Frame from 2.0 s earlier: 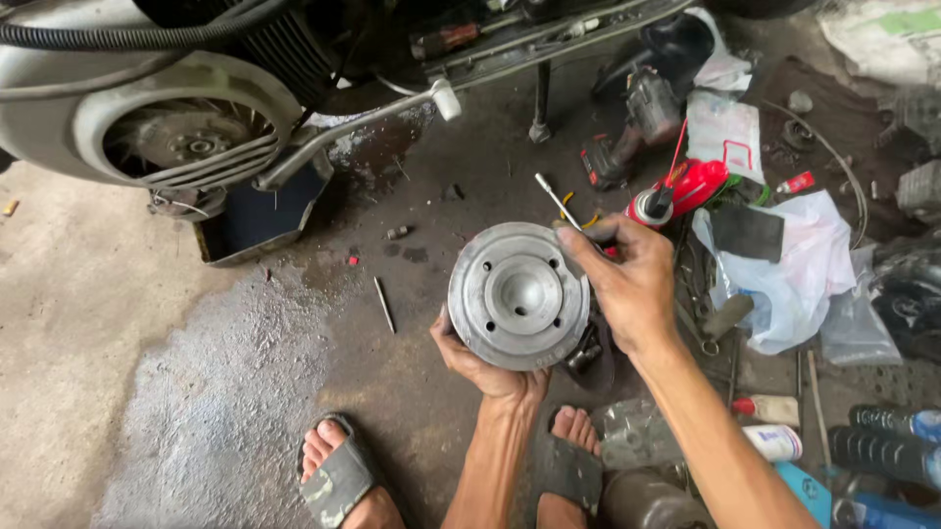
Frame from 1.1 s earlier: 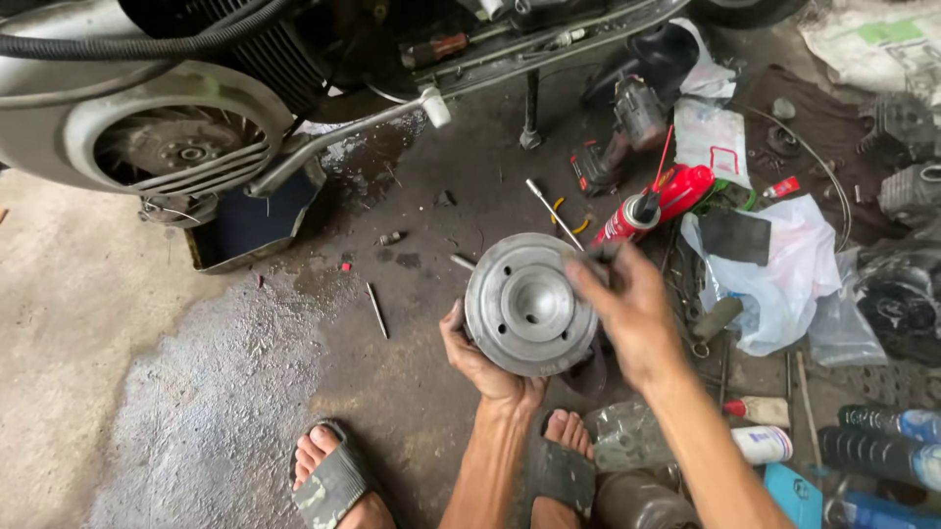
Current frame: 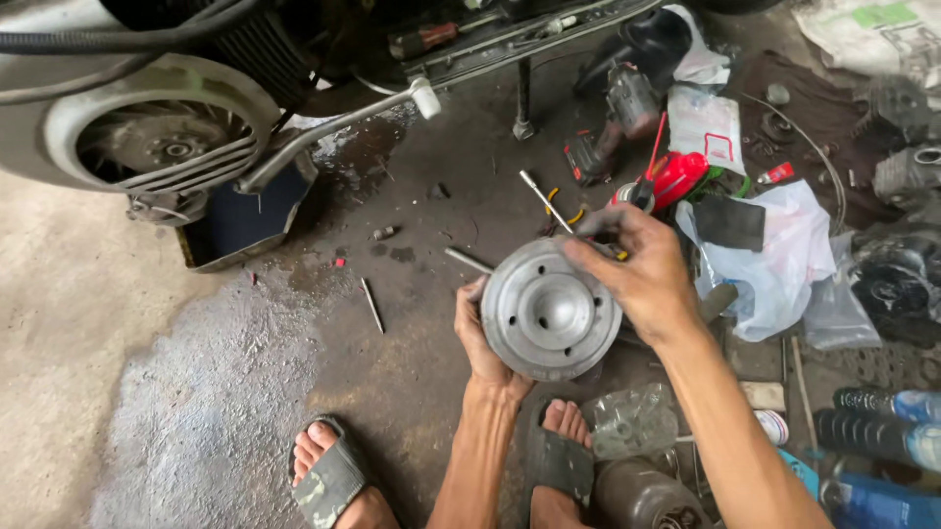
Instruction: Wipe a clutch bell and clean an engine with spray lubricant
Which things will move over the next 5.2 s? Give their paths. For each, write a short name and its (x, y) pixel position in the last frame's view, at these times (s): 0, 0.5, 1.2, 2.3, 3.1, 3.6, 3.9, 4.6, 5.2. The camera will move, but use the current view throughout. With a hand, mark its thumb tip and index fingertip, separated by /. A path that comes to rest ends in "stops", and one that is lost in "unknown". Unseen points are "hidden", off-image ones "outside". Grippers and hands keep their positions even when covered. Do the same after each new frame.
round finned silver metal part: (551, 309) (541, 307) (555, 312) (652, 106) (507, 43) (469, 22) (476, 33) (439, 16) (445, 17)
small dark gray sandpaper piece: (588, 244) (595, 253) (592, 231) hidden outside outside outside outside outside
left hand: (471, 286)/(503, 283) (461, 285)/(496, 280) (474, 285)/(507, 292) outside outside outside outside outside outside
right hand: (564, 246)/(583, 223) (572, 260)/(589, 241) (578, 233)/(602, 208) (693, 23)/(689, 48) outside outside outside outside outside

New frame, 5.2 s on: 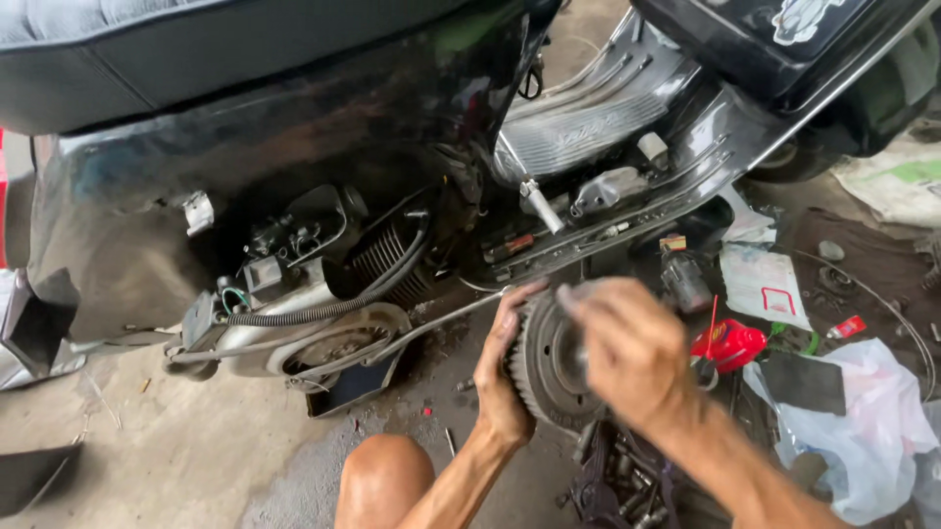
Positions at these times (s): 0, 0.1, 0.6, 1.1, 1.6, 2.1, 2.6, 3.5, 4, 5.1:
round finned silver metal part: (559, 360) (558, 361) (556, 358) (545, 351) (550, 366) (557, 380) (557, 394) (553, 394) (544, 397) (552, 376)
small dark gray sandpaper piece: (569, 298) (537, 317) (556, 304) (563, 310) (563, 322) (554, 323) (544, 328) (549, 325) (518, 374) (514, 389)
left hand: (512, 322)/(547, 290) (516, 327)/(544, 285) (518, 357)/(535, 287) (493, 341)/(518, 281) (497, 335)/(541, 291) (508, 311)/(548, 314) (523, 317)/(543, 341) (517, 318)/(537, 345) (513, 319)/(531, 348) (518, 319)/(527, 354)
right hand: (587, 310)/(566, 296) (569, 337)/(533, 323) (577, 324)/(554, 307) (591, 321)/(550, 313) (595, 330)/(558, 331) (586, 331)/(547, 337) (559, 337)/(544, 334) (574, 332)/(540, 322) (539, 383)/(511, 363) (531, 412)/(513, 390)

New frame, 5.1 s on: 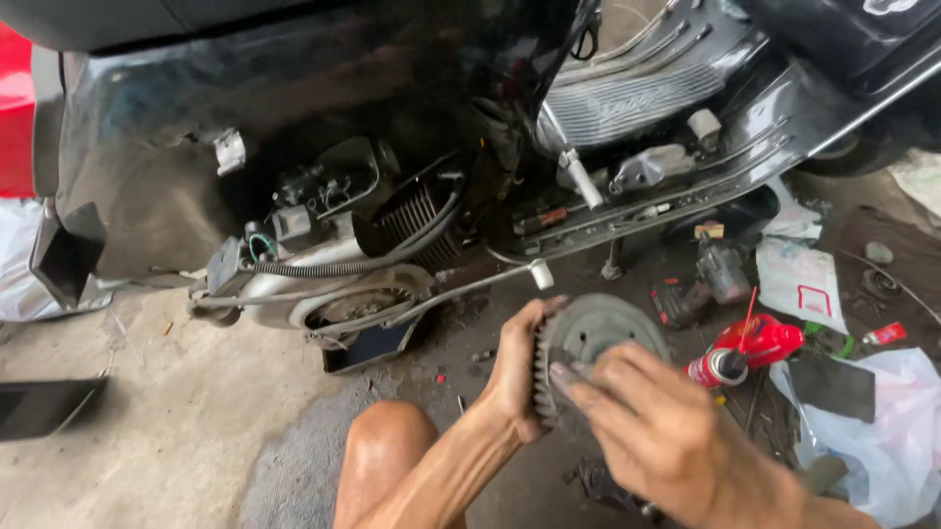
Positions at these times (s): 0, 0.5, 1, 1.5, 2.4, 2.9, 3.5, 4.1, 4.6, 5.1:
round finned silver metal part: (595, 360) (576, 330) (569, 319) (571, 316) (561, 312) (547, 304) (551, 317) (572, 326) (589, 329) (609, 300)
small dark gray sandpaper piece: (562, 370) (578, 359) (590, 360) (552, 342) (543, 331) (603, 350) (648, 316) (631, 280) (640, 273) hidden
left hand: (562, 297)/(571, 335) (506, 297)/(539, 289) (498, 290)/(527, 276) (495, 294)/(524, 279) (491, 303)/(523, 263) (472, 283)/(504, 268) (460, 298)/(484, 318) (480, 304)/(526, 252) (508, 279)/(554, 231) (645, 386)/(534, 231)
right hand: (578, 396)/(560, 372) (602, 379)/(570, 360) (614, 388)/(578, 355) (586, 366)/(542, 345) (571, 350)/(540, 340) (627, 359)/(595, 345) (629, 339)/(645, 308) (626, 292)/(642, 281) (629, 279)/(607, 262) (668, 291)/(640, 297)

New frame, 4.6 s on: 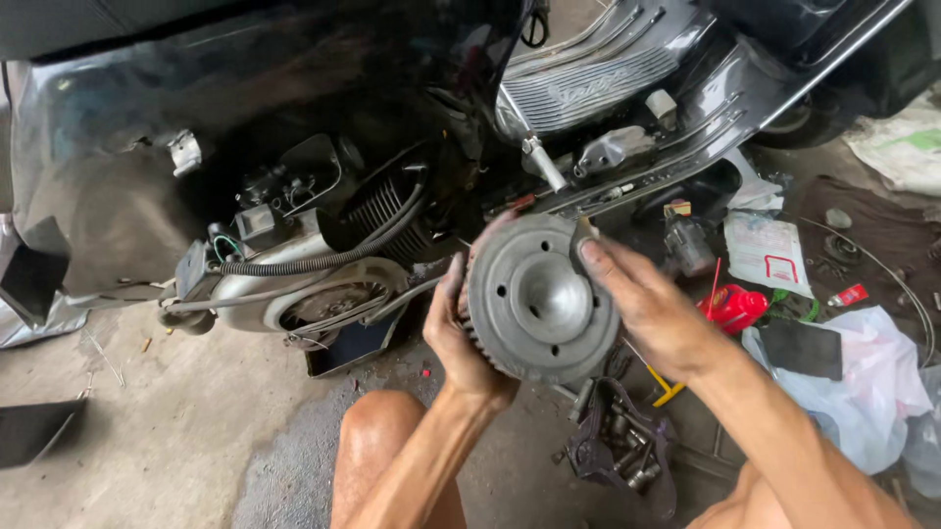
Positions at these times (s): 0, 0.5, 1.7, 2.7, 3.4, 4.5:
round finned silver metal part: (541, 297) (556, 267) (497, 273) (526, 345) (505, 292) (470, 276)
small dark gray sandpaper piece: (585, 240) hidden (526, 329) (588, 379) (556, 351) (501, 322)
left hand: (458, 255)/(502, 207) (585, 340)/(481, 207) (415, 245)/(493, 242) (457, 261)/(484, 294) (427, 247)/(496, 259) (394, 278)/(447, 246)
right hand: (573, 245)/(558, 233) (612, 254)/(588, 264) (548, 342)/(517, 332) (613, 456)/(581, 405) (578, 369)/(548, 362) (508, 344)/(489, 322)

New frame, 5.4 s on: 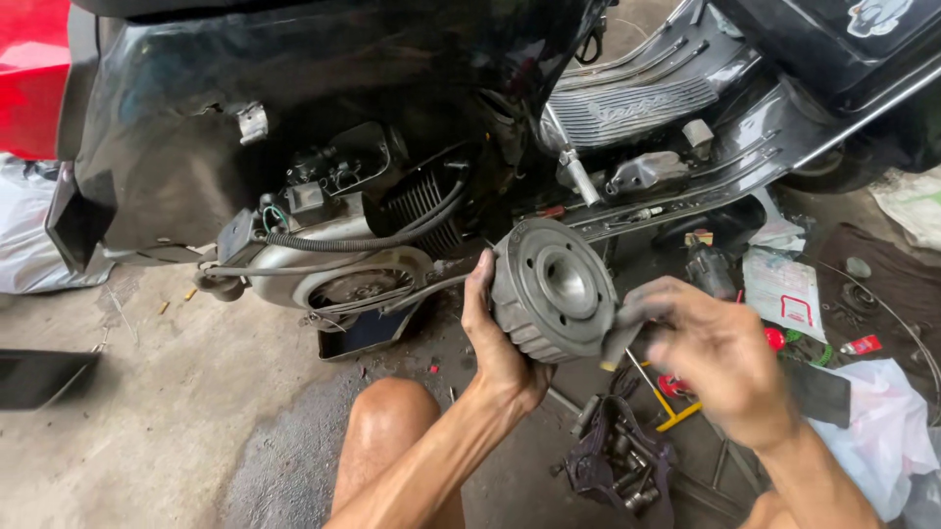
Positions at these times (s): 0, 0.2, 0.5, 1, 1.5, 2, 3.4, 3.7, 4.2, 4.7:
round finned silver metal part: (554, 288) (541, 284) (529, 278) (539, 287) (564, 288) (546, 276) (549, 281) (556, 283) (556, 283) (542, 277)
small dark gray sandpaper piece: (620, 338) (599, 329) (570, 322) (528, 321) (569, 333) (524, 264) (519, 263) (540, 281) (539, 305) (582, 343)
left hand: (481, 256)/(542, 252) (469, 251)/(530, 251) (456, 262)/(505, 248) (468, 282)/(500, 292) (496, 259)/(549, 256) (477, 254)/(539, 247) (486, 263)/(531, 260) (497, 258)/(563, 253) (486, 253)/(514, 260) (465, 252)/(514, 239)
right hand: (646, 344)/(619, 327) (603, 350)/(586, 319) (572, 346)/(559, 317) (542, 356)/(521, 327) (552, 384)/(557, 332) (507, 329)/(520, 259) (502, 332)/(518, 261) (521, 350)/(539, 283) (528, 367)/(535, 302) (589, 358)/(575, 344)

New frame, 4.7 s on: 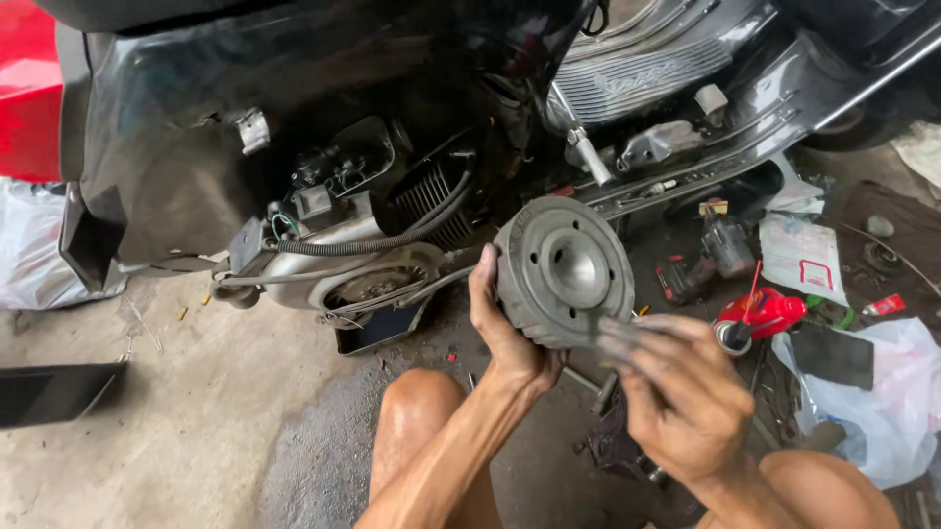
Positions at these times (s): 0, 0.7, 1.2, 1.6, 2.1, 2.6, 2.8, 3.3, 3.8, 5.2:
round finned silver metal part: (565, 272) (581, 288) (603, 300) (602, 293) (571, 338) (534, 368) (537, 371) (530, 370) (548, 385) (545, 373)
small dark gray sandpaper piece: (612, 341) (716, 315) (680, 273) (691, 252) (651, 336) (584, 319) (598, 351) (594, 338) (617, 362) (614, 340)
left hand: (485, 251)/(534, 233) (501, 250)/(567, 251) (516, 257)/(592, 260) (514, 259)/(573, 254) (503, 315)/(560, 283) (464, 367)/(519, 333) (465, 369)/(527, 339) (458, 374)/(511, 341) (464, 385)/(513, 346) (487, 366)/(521, 345)
right hand: (621, 356)/(604, 342) (707, 333)/(771, 273) (686, 272)/(712, 275) (684, 253)/(681, 274) (644, 338)/(656, 345) (574, 325)/(577, 321) (592, 347)/(603, 363) (580, 341)/(598, 354) (603, 361)/(613, 362) (601, 340)/(619, 353)

